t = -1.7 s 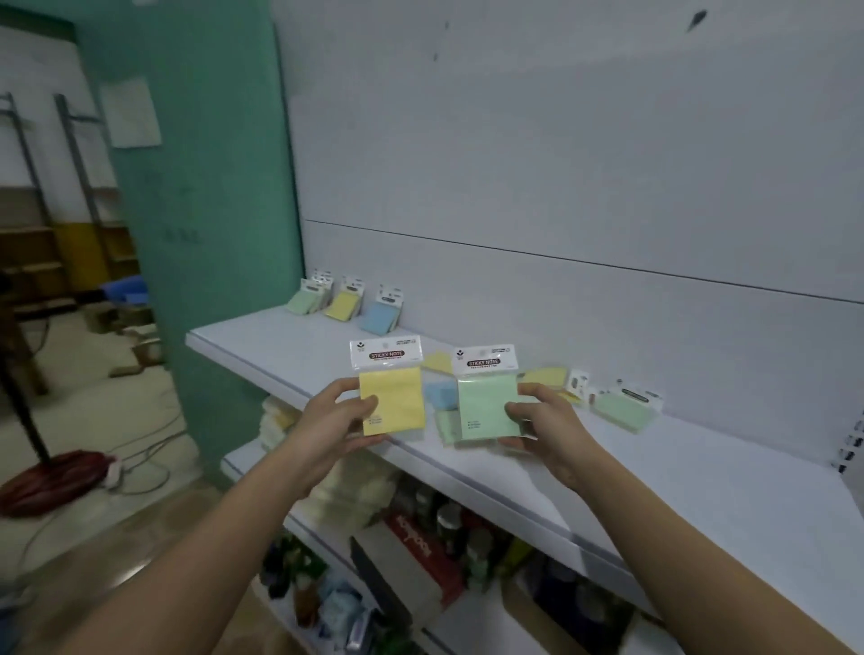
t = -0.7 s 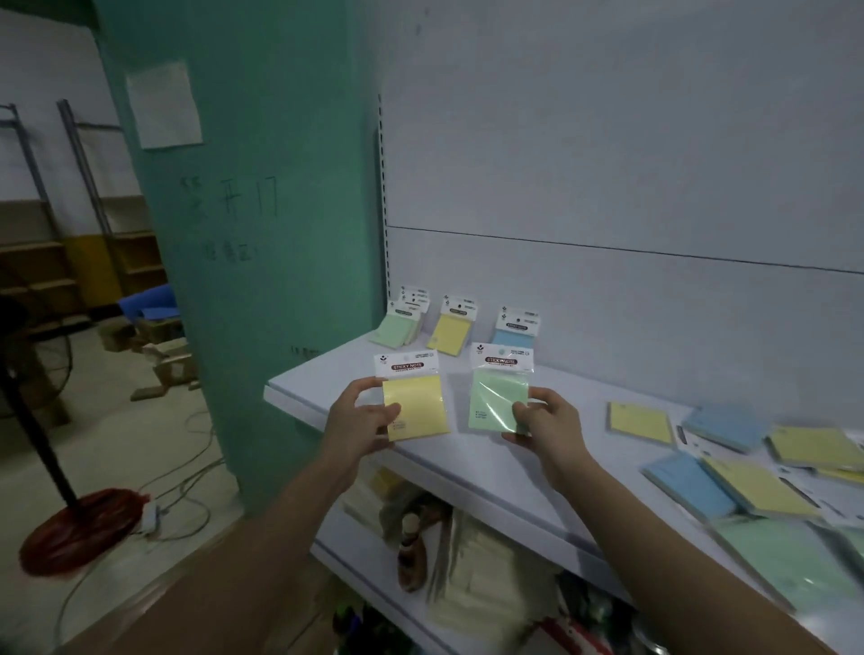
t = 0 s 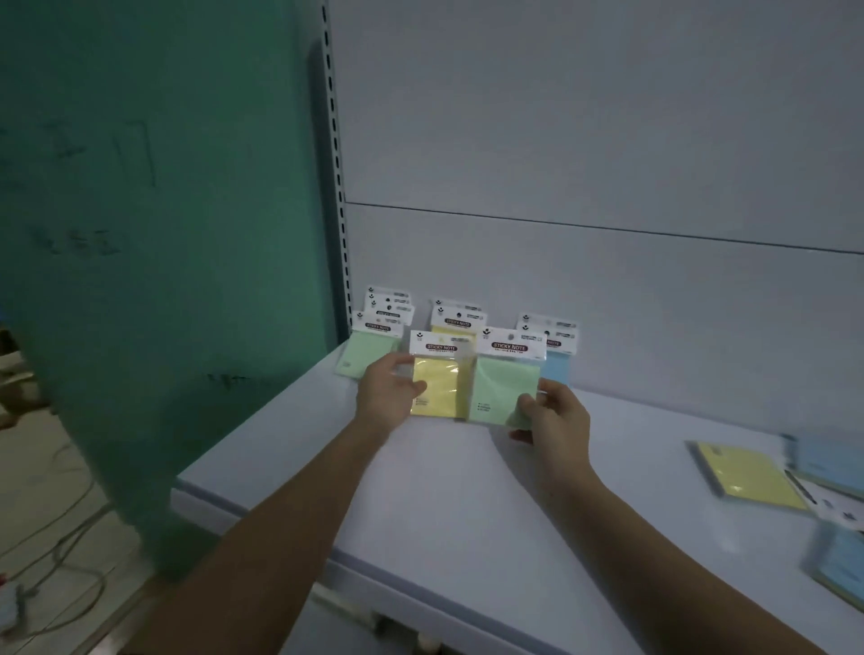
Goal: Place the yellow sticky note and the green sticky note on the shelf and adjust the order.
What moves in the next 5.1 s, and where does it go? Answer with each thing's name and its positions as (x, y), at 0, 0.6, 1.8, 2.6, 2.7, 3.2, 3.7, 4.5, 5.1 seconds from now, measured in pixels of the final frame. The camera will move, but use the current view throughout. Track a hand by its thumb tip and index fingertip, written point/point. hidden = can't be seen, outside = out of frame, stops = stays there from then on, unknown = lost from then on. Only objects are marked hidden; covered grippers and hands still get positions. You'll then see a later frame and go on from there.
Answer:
yellow sticky note pack: (439, 377) (443, 366) hidden (447, 358) stops
green sticky note pack: (505, 380) (467, 358) (417, 348) (367, 356) stops
left hand: (424, 389)/(417, 364) (415, 353)/(420, 332) (354, 440)/(367, 407) (330, 422)/(344, 417) (329, 422)/(344, 418) (328, 429)/(346, 416) (346, 439)/(358, 433) outside outside
right hand: (526, 404)/(524, 387) (472, 380)/(473, 362) (417, 370)/(426, 359) (365, 370)/(378, 362) (366, 370)/(379, 361) (387, 389)/(391, 392) (650, 616)/(659, 597) outside outside

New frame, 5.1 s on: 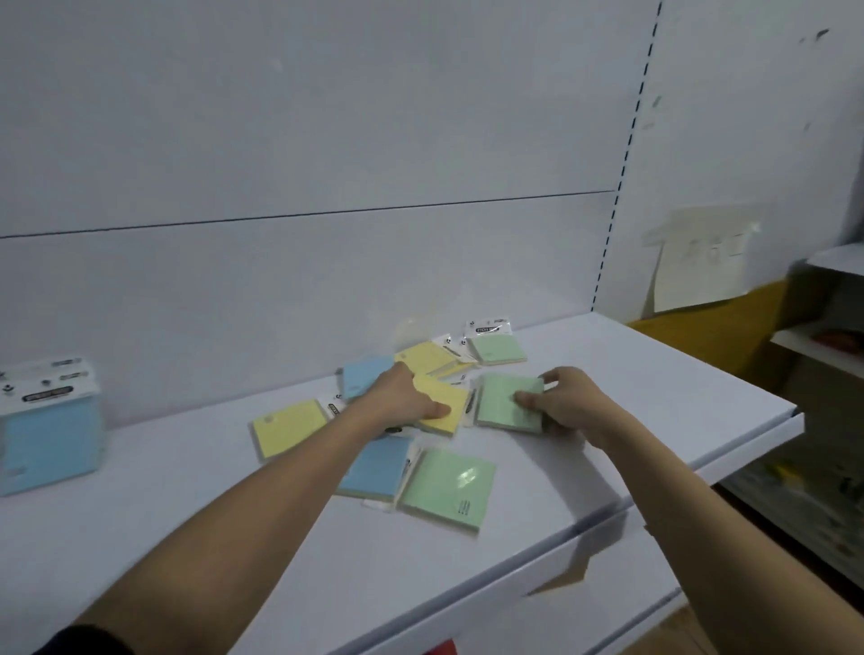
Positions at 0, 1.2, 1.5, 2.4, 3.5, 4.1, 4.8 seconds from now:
yellow sticky note pack: (444, 404) (205, 584) outside outside outside stops
green sticky note pack: (506, 402) (381, 414) (118, 617) (19, 451) outside outside outside
left hand: (450, 410)/(417, 384) (187, 642)/(165, 605) outside outside outside outside outside
right hand: (513, 394)/(532, 394) (431, 432)/(411, 423) outside outside outside outside outside

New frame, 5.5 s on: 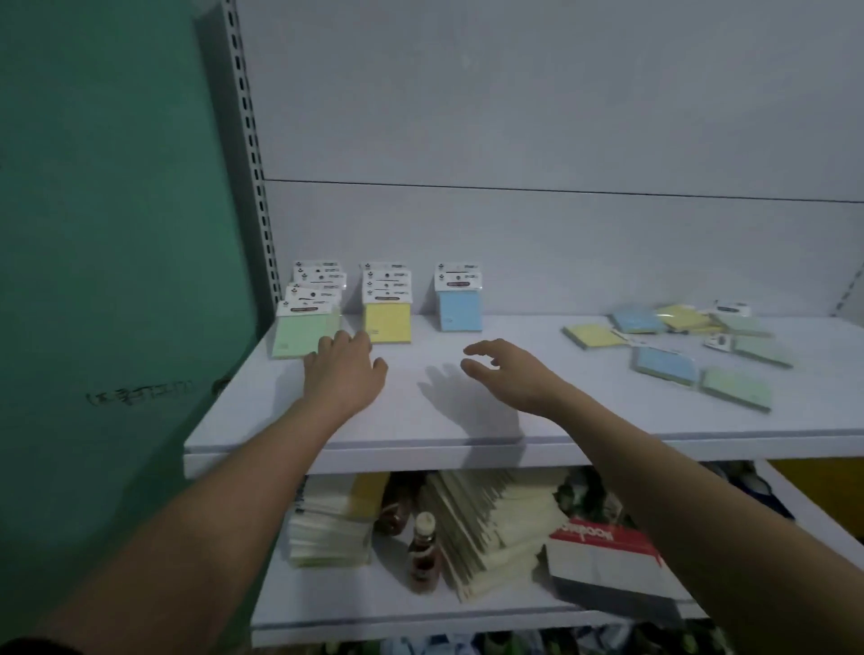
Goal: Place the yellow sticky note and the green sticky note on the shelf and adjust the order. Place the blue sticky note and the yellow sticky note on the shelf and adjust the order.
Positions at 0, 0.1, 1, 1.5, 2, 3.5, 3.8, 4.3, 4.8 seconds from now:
blue sticky note pack: (636, 321) (636, 321) (636, 321) (643, 324) (635, 292) (411, 368) (377, 363) (455, 300) (462, 312)
yellow sticky note pack: (682, 316) (682, 316) (682, 316) (677, 317) (686, 324) (484, 329) (483, 311) (515, 300) (519, 301)
left hand: (378, 356)/(365, 349) (460, 358)/(443, 351) (650, 319)/(638, 304) (663, 329)/(642, 307) (640, 274)/(642, 286) (422, 395)/(391, 374) (375, 382)/(362, 367) (452, 313)/(443, 301) (455, 323)/(452, 323)
right hand: (465, 358)/(464, 347) (520, 357)/(517, 349) (726, 314)/(724, 317) (677, 314)/(702, 317) (713, 332)/(718, 313) (518, 351)/(510, 339) (512, 329)/(505, 317) (533, 314)/(530, 306) (535, 313)/(534, 305)

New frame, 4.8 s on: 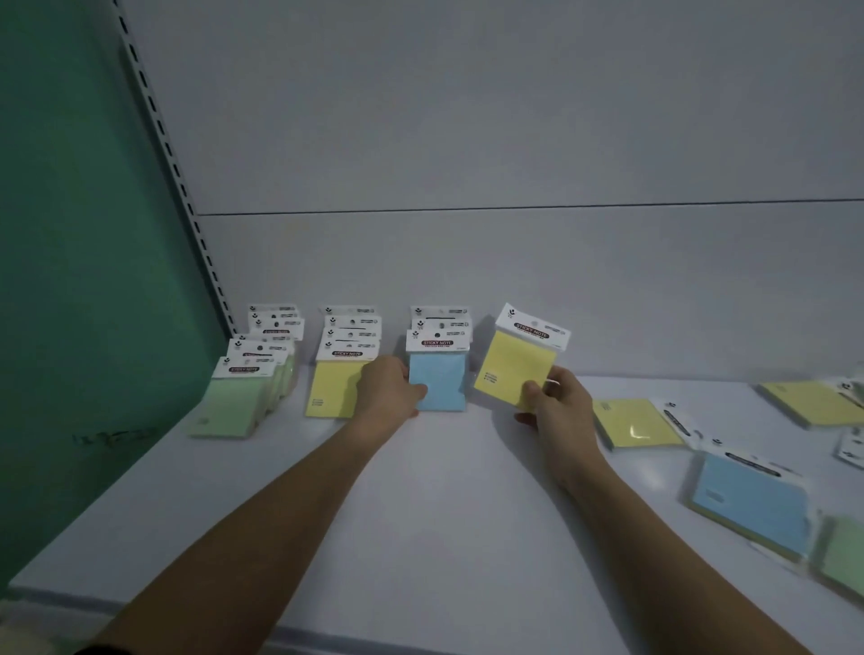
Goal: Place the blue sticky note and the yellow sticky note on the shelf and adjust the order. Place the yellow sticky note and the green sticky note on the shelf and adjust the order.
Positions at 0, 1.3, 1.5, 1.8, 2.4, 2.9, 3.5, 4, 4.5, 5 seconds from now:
yellow sticky note pack: (518, 359) (343, 386) stops
yellow sticky note pack: (814, 401) (814, 401) (814, 401) (814, 401) (814, 401) (814, 401) (820, 399) outside outside outside
green sticky note pack: outside outside outside outside outside outside outside outside (839, 576) (455, 587)
left hand: (421, 392)/(416, 391) (291, 477)/(299, 439) (288, 476)/(295, 439) (285, 477)/(291, 442) (785, 493)/(742, 445) outside/(835, 415) (834, 421)/(800, 394) outside/(840, 467) outside outside
right hand: (532, 385)/(529, 374) (348, 403)/(364, 387) (345, 406)/(363, 388) (355, 433)/(366, 418) outside outside outside outside outside (523, 638)/(498, 595)

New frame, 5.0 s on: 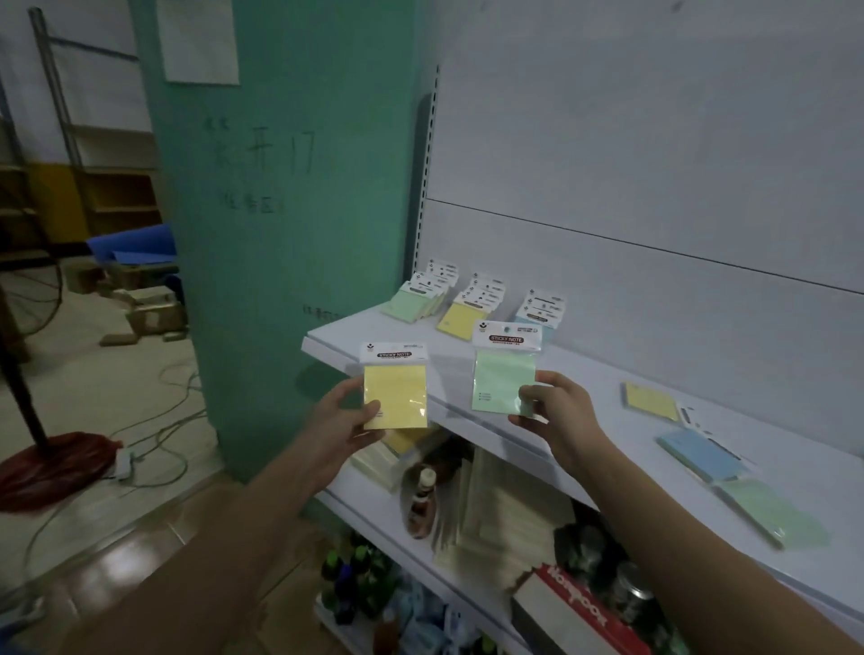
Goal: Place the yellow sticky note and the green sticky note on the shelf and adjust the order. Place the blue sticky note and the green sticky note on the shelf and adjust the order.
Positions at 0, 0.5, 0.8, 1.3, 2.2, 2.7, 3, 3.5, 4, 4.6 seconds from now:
yellow sticky note pack: (396, 388) (415, 336) (438, 323) (458, 321) stops
green sticky note pack: (504, 371) (478, 336) (492, 321) (489, 324) (409, 304) (400, 303) stops
left hand: (379, 408)/(374, 383) (401, 347)/(399, 317) (423, 331)/(427, 304) (442, 323)/(446, 308) (375, 325)/(387, 322) (373, 324)/(379, 326) (370, 321)/(378, 322) (401, 348)/(412, 341) (598, 492)/(611, 484) (675, 440)/(679, 426)
right hand: (524, 396)/(520, 383) (486, 351)/(486, 343) (494, 339)/(499, 328) (493, 338)/(495, 328) (409, 310)/(417, 310) (402, 312)/(409, 303) (408, 314)/(412, 308) (503, 388)/(500, 392) (706, 571)/(698, 564) (768, 509)/(820, 517)

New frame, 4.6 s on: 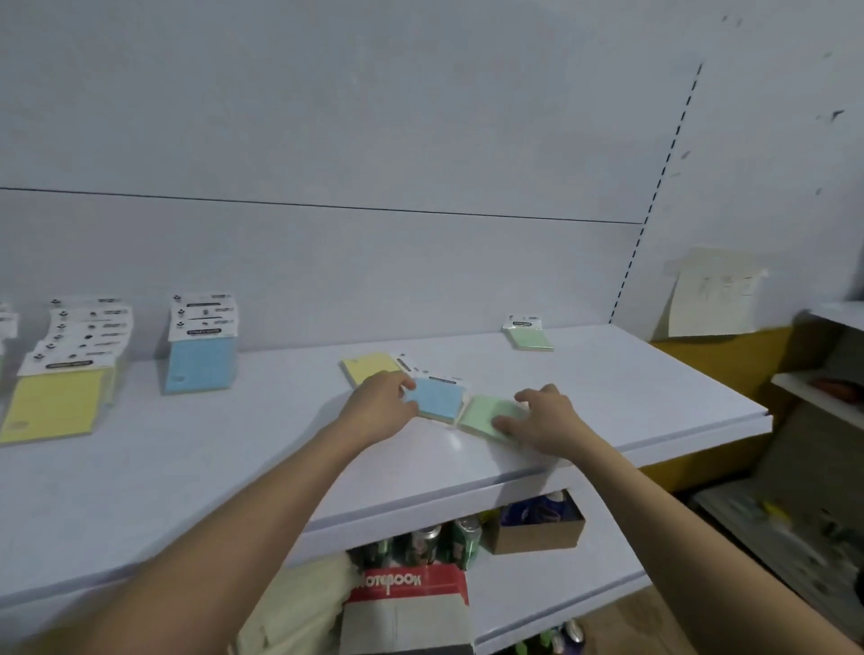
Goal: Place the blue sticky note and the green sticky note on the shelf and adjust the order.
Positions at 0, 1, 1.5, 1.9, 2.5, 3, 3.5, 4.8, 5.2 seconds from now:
blue sticky note pack: (435, 397) (423, 371) (184, 484) outside (144, 421) (200, 359) (205, 364) (141, 374) (141, 374)
green sticky note pack: (490, 417) (488, 354) (337, 393) (211, 409) (263, 353) (265, 325) (274, 319) outside outside
left hand: (417, 402)/(412, 385) (413, 378)/(411, 367) (160, 527)/(143, 505) outside (116, 449)/(106, 429) (175, 377)/(172, 356) (178, 380)/(169, 360) outside outside
right hand: (495, 417)/(516, 398) (505, 365)/(504, 355) (366, 414)/(361, 393) (243, 434)/(243, 412) (290, 372)/(292, 360) (289, 339)/(291, 330) (298, 337)/(299, 328) outside outside

